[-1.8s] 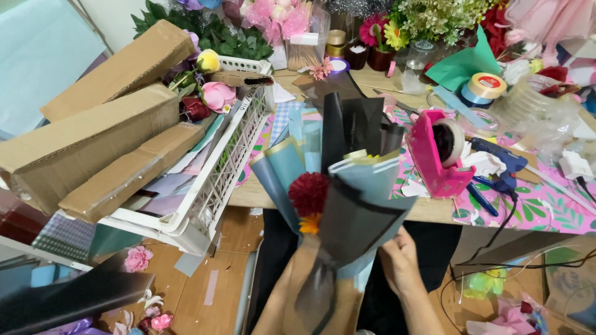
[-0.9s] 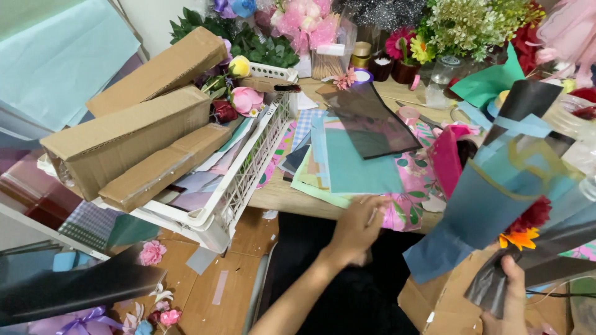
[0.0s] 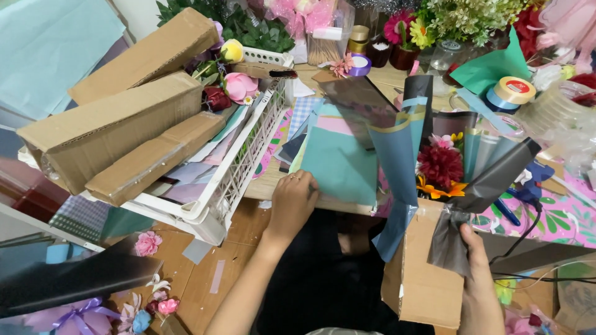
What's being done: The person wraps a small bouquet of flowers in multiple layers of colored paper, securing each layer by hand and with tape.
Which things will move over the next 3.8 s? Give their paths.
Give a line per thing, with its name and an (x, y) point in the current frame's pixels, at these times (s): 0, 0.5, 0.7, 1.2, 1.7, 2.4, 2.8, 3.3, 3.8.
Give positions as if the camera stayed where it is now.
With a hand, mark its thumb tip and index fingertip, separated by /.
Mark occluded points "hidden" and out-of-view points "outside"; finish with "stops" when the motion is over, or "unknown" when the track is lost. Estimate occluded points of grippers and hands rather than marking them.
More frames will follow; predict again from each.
paper-wrapped flower bouquet on cardboard base: (438, 194) (420, 176) (384, 162) (363, 150) stops
teal wrapping paper sheet: (340, 166) (293, 132) (248, 161) (299, 186) (407, 180) (340, 195) (362, 223) (353, 227) (382, 209)
left hand: (314, 192)/(313, 190) (283, 177)/(281, 187) (279, 209)/(260, 195) (331, 232)/(330, 228) (357, 249)/(343, 213) (338, 241)/(347, 220) (355, 258)/(377, 258) (351, 257)/(370, 246) (361, 252)/(366, 238)
right hand: (462, 226)/(440, 222) (441, 198)/(426, 194) (407, 178)/(404, 175) (404, 210)/(403, 202) (440, 230)/(415, 228) (413, 260)/(436, 228) (400, 252)/(425, 204) (380, 271)/(390, 217) (390, 250)/(393, 237)

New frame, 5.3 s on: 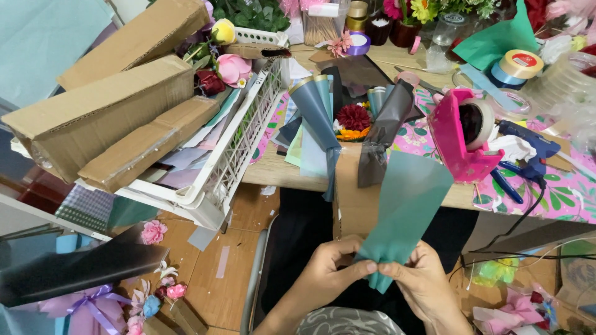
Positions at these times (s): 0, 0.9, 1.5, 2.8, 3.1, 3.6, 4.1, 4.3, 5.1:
paper-wrapped flower bouquet on cardboard base: (354, 141) (354, 141) (354, 141) (354, 141) (354, 141) (354, 141) (354, 141) (362, 170) (368, 188)
teal wrapping paper sheet: (405, 212) (386, 211) (387, 194) (386, 223) (387, 225) (383, 229) (345, 194) (312, 152) (340, 145)
left hand: (376, 264)/(376, 267) (376, 263)/(372, 263) (353, 239)/(347, 240) (343, 210)/(332, 209) (345, 220)/(330, 221) (341, 223)/(322, 227) (296, 212)/(282, 219) (269, 199)/(278, 197) (309, 197)/(309, 204)
right hand: (379, 265)/(381, 249) (383, 254)/(391, 235) (391, 254)/(408, 214) (408, 222)/(384, 219) (418, 217)/(389, 214) (413, 220)/(384, 213) (413, 211)/(404, 229) (395, 204)/(377, 214) (325, 235)/(327, 236)

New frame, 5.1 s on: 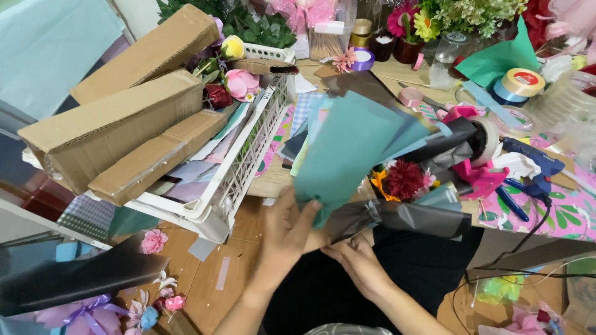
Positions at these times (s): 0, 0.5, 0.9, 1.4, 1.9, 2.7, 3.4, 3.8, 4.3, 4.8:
teal wrapping paper sheet: (346, 152) (384, 155) (383, 150) (383, 151) (391, 158) (385, 148) (386, 146) stops
left hand: (317, 202)/(317, 209) (350, 186)/(346, 193) (352, 180)/(344, 193) (353, 180)/(344, 192) (352, 181)/(346, 180) (352, 176)/(349, 181) (359, 183)/(354, 177) (353, 181)/(355, 179) stops
right hand: (330, 241)/(332, 241) (324, 235)/(315, 234) (386, 284)/(372, 267) (459, 199)/(447, 183) (431, 224)/(439, 196) (434, 223)/(435, 201) (420, 140)/(419, 140) (418, 138)/(421, 146) (418, 136)/(417, 143) (523, 155)/(517, 156)

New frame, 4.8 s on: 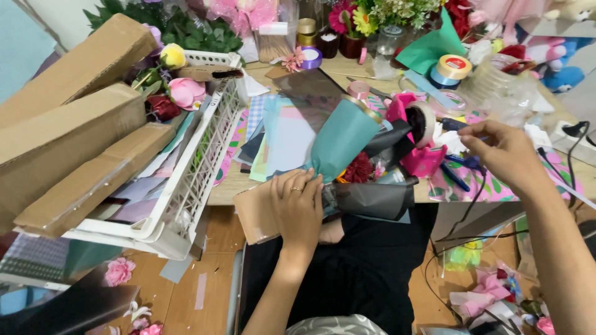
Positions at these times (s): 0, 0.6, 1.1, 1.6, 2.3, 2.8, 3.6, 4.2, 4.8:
teal wrapping paper sheet: (341, 140) (350, 150) (347, 150) (346, 149) (348, 150) (349, 151) (351, 149) (350, 147) (352, 135)
strip of clear tape: hidden hidden hidden (455, 180) (440, 188) (447, 173) (453, 163) (465, 165) (322, 170)
left hand: (319, 182)/(322, 179) (322, 189)/(322, 181) (321, 192)/(324, 190) (320, 193)/(323, 191) (321, 192)/(324, 190) (321, 193)/(325, 190) (323, 191)/(326, 189) (322, 189)/(325, 185) (325, 182)/(321, 178)
right hand: (465, 137)/(460, 138) (440, 141)/(443, 146) (458, 165)/(468, 167) (467, 198)/(474, 203) (444, 181)/(450, 183) (465, 180)/(454, 184) (473, 179)/(469, 179) (495, 173)/(492, 188) (331, 165)/(329, 169)

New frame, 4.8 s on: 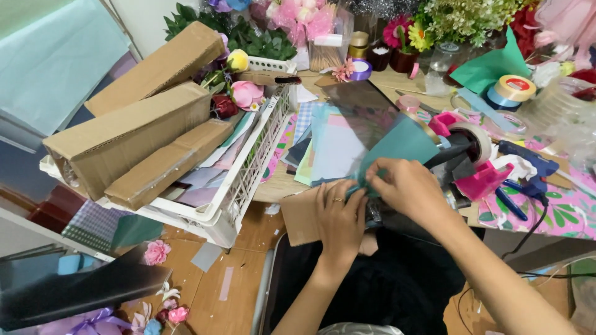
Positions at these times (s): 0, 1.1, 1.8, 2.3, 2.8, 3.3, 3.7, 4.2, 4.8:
paper-wrapped flower bouquet on cardboard base: (372, 200) (375, 199) (377, 201) (379, 196) (382, 196) (383, 201) (375, 204) (381, 207) (382, 208)
teal wrapping paper sheet: (400, 149) (400, 158) (399, 160) (401, 157) (402, 164) (400, 166) (379, 179) (393, 182) (392, 185)
strip of clear tape: (365, 181) (359, 183) (371, 203) (366, 194) (365, 191) (366, 197) (365, 199) (369, 203) (370, 203)
right hand: (375, 177)/(372, 181) (371, 194)/(372, 193) (391, 211)/(391, 199) (380, 210)/(382, 209) (384, 210)/(381, 213) (384, 230)/(374, 213) (382, 173)/(375, 171) (351, 172)/(353, 169) (358, 168)/(365, 165)

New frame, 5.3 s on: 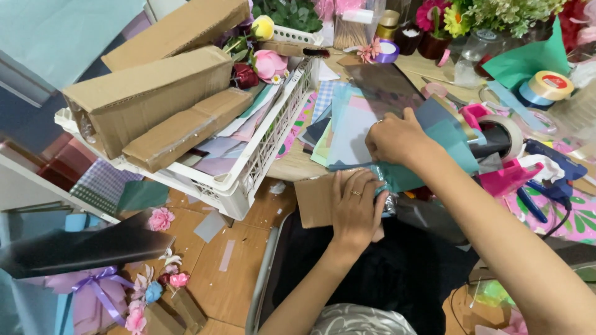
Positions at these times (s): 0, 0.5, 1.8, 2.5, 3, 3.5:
paper-wrapped flower bouquet on cardboard base: (399, 197) (397, 195) (407, 193) (400, 202) (427, 136) (270, 151)
teal wrapping paper sheet: (438, 154) (439, 152) (429, 148) (375, 177) (405, 95) (206, 107)
strip of clear tape: (384, 184) (384, 192) (391, 187) (403, 160) (411, 140) (274, 170)
left hand: (388, 190)/(380, 181) (389, 191)/(379, 187) (383, 190)/(381, 165) (360, 213)/(359, 202) (411, 178)/(384, 129) (263, 215)/(224, 171)
right hand: (377, 157)/(378, 158) (377, 152)/(377, 140) (487, 267)/(479, 271) (403, 233)/(411, 217) (446, 163)/(444, 157) (390, 182)/(388, 171)

